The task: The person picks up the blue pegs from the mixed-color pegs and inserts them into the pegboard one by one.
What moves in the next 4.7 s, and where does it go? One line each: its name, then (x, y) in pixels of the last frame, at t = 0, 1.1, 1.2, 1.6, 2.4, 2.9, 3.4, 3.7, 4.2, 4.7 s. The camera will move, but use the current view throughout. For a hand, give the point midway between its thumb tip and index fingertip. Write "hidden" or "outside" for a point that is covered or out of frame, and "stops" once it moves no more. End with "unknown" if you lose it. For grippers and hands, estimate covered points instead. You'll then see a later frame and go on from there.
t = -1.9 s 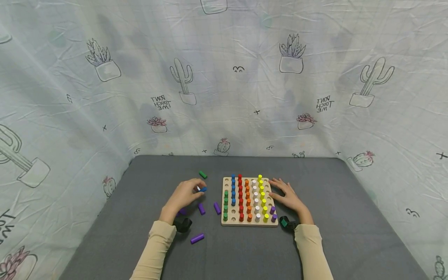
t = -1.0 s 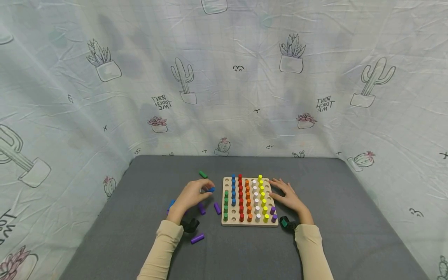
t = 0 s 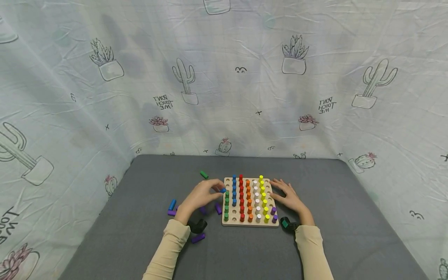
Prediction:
blue peg: (223, 191) (232, 195) (233, 196) (233, 199) (234, 205) (235, 207) stops
left hand: (222, 193) (230, 198) (230, 199) (231, 203) (233, 209) stops

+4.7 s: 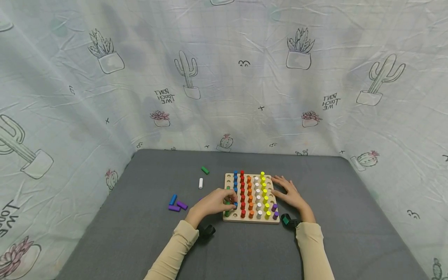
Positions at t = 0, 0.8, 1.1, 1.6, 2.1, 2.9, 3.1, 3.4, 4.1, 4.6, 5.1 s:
left hand: (234, 208) (229, 203) (224, 201) (214, 199) (204, 198) (185, 199) (181, 200) (177, 199) (172, 199) stops

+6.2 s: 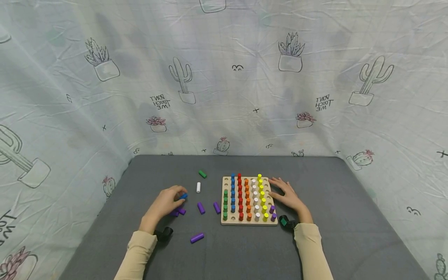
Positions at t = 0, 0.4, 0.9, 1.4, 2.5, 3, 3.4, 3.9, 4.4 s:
blue peg: (183, 197) (189, 197) (197, 196) (204, 197) (213, 199) (217, 198) (219, 198) (221, 198) (225, 199)
left hand: (183, 198) (188, 199) (196, 198) (203, 200) (212, 202) (215, 201) (217, 200) (220, 201) (223, 202)

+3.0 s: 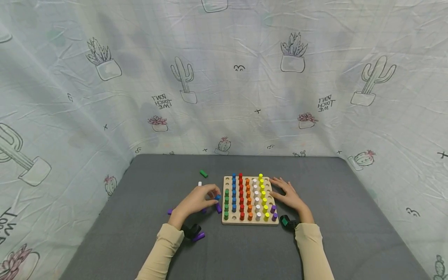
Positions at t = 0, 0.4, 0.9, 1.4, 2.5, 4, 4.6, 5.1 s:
blue peg: (218, 198) (220, 198) (222, 198) (226, 199) (234, 206) (236, 214) stops
left hand: (216, 200) (218, 200) (221, 201) (224, 202) (233, 208) (236, 218) stops

